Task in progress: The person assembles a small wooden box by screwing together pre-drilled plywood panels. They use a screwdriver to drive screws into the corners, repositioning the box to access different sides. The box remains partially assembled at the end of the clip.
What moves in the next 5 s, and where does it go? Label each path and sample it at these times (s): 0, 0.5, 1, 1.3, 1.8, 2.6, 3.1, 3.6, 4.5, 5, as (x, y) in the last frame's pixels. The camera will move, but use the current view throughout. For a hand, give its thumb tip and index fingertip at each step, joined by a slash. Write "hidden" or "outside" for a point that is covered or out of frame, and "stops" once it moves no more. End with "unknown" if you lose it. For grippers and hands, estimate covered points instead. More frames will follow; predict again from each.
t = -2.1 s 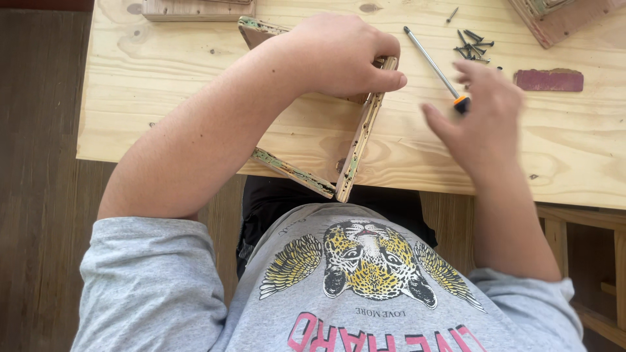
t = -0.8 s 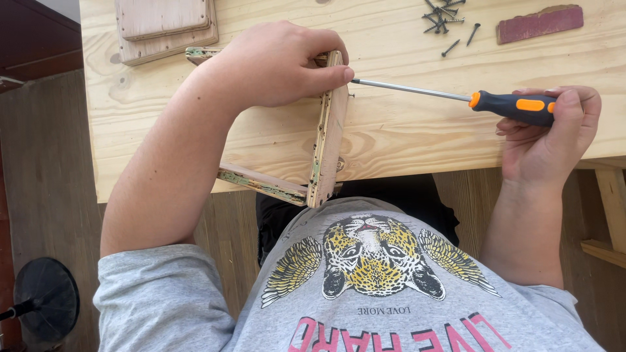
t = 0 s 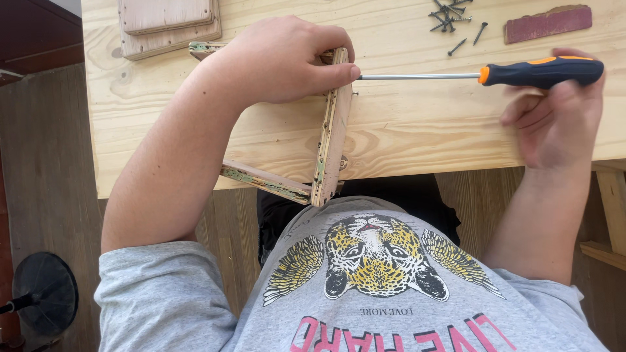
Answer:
black and orange screwdriver: (481, 75) (482, 77) (484, 79) (483, 82) (489, 81) (488, 80) (441, 54) (330, 78) stops
dark screw: (358, 77) (361, 78) (362, 77) (362, 76) (363, 77) (360, 78) hidden hidden (451, 41) (459, 42)
left hand: (355, 71)/(342, 68) (356, 73)/(341, 69) (356, 72)/(340, 70) (358, 70)/(343, 67) (359, 71)/(342, 68) (358, 71)/(341, 68) (355, 70)/(340, 69) (355, 74)/(322, 74) stops
right hand: (556, 75)/(561, 56) (605, 75)/(561, 57) (619, 80)/(557, 55) (608, 74)/(563, 70) (593, 82)/(584, 45) (610, 84)/(578, 51) (506, 99)/(518, 71) (377, 89)/(380, 81) (416, 49)/(422, 37) (363, 95)/(367, 86)

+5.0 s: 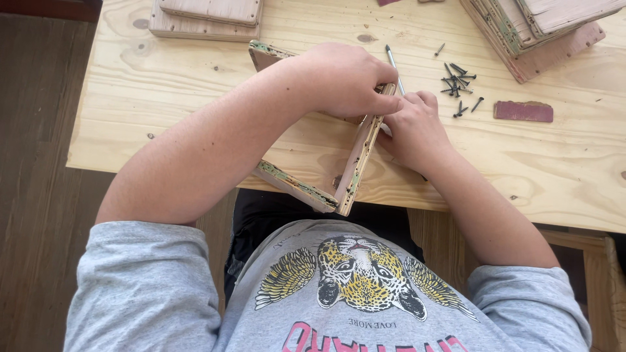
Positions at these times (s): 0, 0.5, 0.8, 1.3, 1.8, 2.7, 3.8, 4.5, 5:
black and orange screwdriver: (398, 78) (418, 117) (466, 137) (477, 162) (482, 165) (490, 156) (489, 148) (494, 145) (497, 146)
small plywood panel: (271, 56) (271, 56) (273, 54) (283, 50) (285, 49) (283, 50) (275, 50) (358, 103) (358, 108)
left hand: (397, 103)/(370, 99) (401, 106)/(369, 99) (401, 105)/(373, 97) (409, 103)/(386, 100) (408, 104)/(389, 100) (407, 104)/(388, 100) (365, 93)/(407, 78) (367, 90)/(386, 95) (366, 93)/(385, 98)
right hand: (381, 129)/(386, 123) (416, 161)/(430, 123) (499, 166)/(504, 161) (534, 176)/(522, 184) (535, 177)/(527, 189) (541, 165)/(536, 175) (547, 153)/(533, 152) (533, 172)/(537, 149) (542, 171)/(540, 153)

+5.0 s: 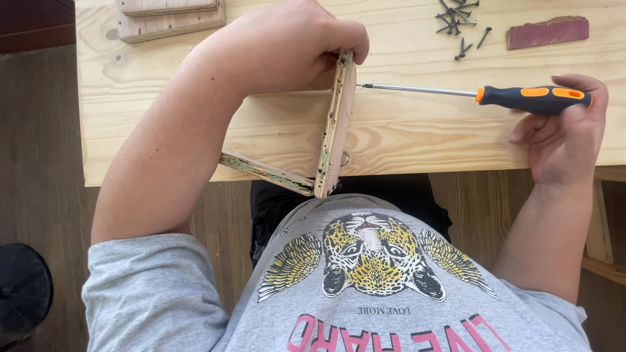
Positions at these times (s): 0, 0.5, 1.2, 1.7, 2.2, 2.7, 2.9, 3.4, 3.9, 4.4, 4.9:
black and orange screwdriver: (477, 95) (472, 91) (463, 86) (455, 95) (444, 90) (330, 76) (330, 76) (330, 76) (448, 85) (527, 91) (513, 89)
L-shaped joined plywood panels: (331, 152) (327, 142) (326, 138) (329, 138) (331, 140) (332, 142) (328, 142) (331, 137) (323, 141) (331, 139) (331, 138)
small plywood panel: (318, 80) (288, 81) (288, 79) (292, 81) (301, 80) (282, 88) (281, 88) (282, 87) (291, 83) (283, 79) (282, 79)
thin metal screw: (361, 85) (358, 76) (355, 72) (352, 75) (353, 75) (344, 84) (349, 77) (356, 79) (352, 72) stops
left hand: (323, 61)/(346, 63) (316, 54)/(340, 50) (311, 49)/(338, 46) (314, 53)/(338, 48) (317, 53)/(339, 48) (309, 58)/(334, 53) (320, 63)/(333, 60) (314, 55)/(336, 50) (308, 55)/(326, 52) (306, 41)/(328, 44) (307, 42)/(328, 41)
right hand: (564, 107)/(562, 84) (563, 104)/(561, 81) (548, 113)/(560, 73) (564, 99)/(548, 78) (528, 101)/(533, 85) (401, 100)/(404, 85) (357, 79)/(358, 75) (360, 81)/(363, 76) (502, 99)/(524, 88) (569, 97)/(574, 106) (543, 92)/(549, 101)

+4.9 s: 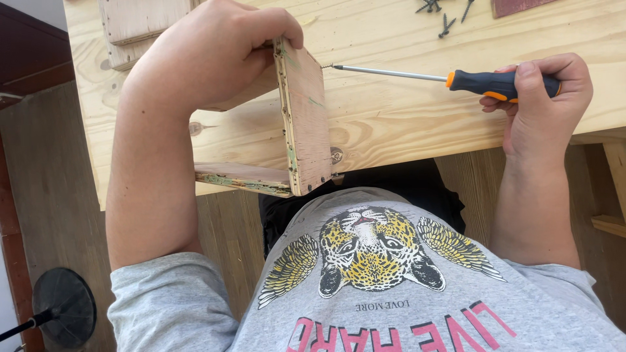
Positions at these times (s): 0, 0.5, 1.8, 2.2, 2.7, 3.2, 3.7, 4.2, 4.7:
black and orange screwdriver: (447, 79) (447, 79) (450, 70) (451, 67) (452, 70) (456, 63) (451, 67) (463, 53) (346, 48)
L-shaped joined plywood panels: (306, 143) (308, 143) (310, 162) (311, 160) (312, 161) (311, 161) (312, 155) (319, 151) (325, 152)
small plywood panel: (248, 92) (253, 90) (279, 85) (278, 84) (280, 83) (283, 84) (281, 80) (278, 86) (182, 83)
thin metal screw: (328, 66) (328, 67) (335, 76) (335, 75) (338, 74) (340, 74) (339, 73) (429, 18) (429, 18)
left hand: (266, 52)/(288, 48) (267, 54)/(288, 50) (273, 68)/(301, 66) (274, 68)/(298, 65) (274, 68)/(298, 67) (277, 70)/(298, 68) stops
right hand: (525, 64)/(533, 73) (524, 68)/(532, 70) (594, 35)/(536, 43) (594, 45)/(543, 42) (579, 42)/(539, 48) (560, 58)/(554, 19) (540, 81)/(549, 42) (554, 67)/(553, 53) (348, 87)/(348, 66)

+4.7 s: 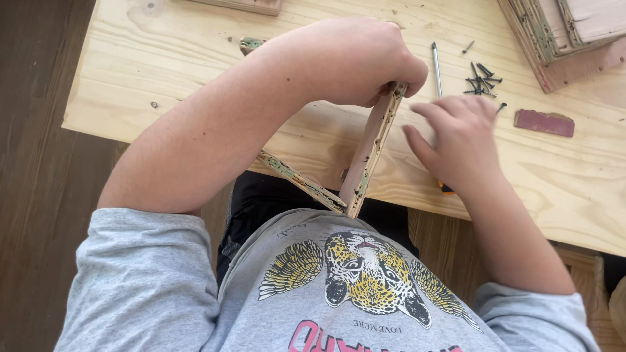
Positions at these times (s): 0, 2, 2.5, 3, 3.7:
black and orange screwdriver: (439, 90) (439, 90) (439, 90) (439, 90) (451, 120)
L-shaped joined plywood panels: (360, 173) (359, 164) (359, 164) (359, 164) (379, 154)
small plywood panel: (256, 48) outside outside stops
left hand: (375, 86)/(391, 93) outside (155, 186)/(122, 189) (273, 190)/(253, 170) (384, 195)/(400, 167)

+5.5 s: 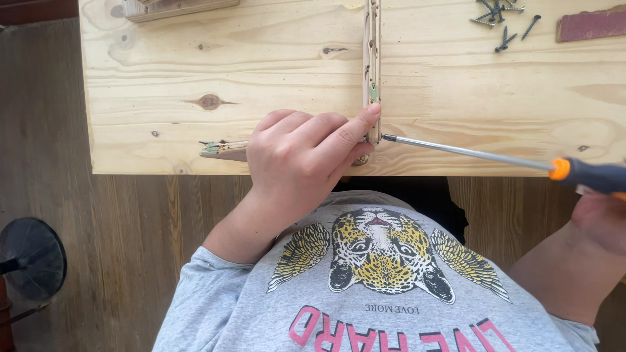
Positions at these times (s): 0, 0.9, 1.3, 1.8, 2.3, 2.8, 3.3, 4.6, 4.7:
black and orange screwdriver: (543, 166) (524, 138) (525, 139) (524, 139) (530, 143) (535, 145) (536, 141) (527, 141) (528, 139)
left hand: (372, 135)/(376, 109) (363, 132)/(373, 109) (368, 126)/(377, 111) (339, 117)/(380, 115) (365, 124)/(380, 118) (364, 123)/(384, 120) (368, 124)/(384, 119) (369, 132)/(384, 119) (366, 131)/(384, 121)
right hand: outside/(625, 183) outside/(616, 94) outside/(603, 118) outside/(603, 108) outside/(599, 140) outside/(612, 134) outside/(612, 127) outside/(618, 119) outside

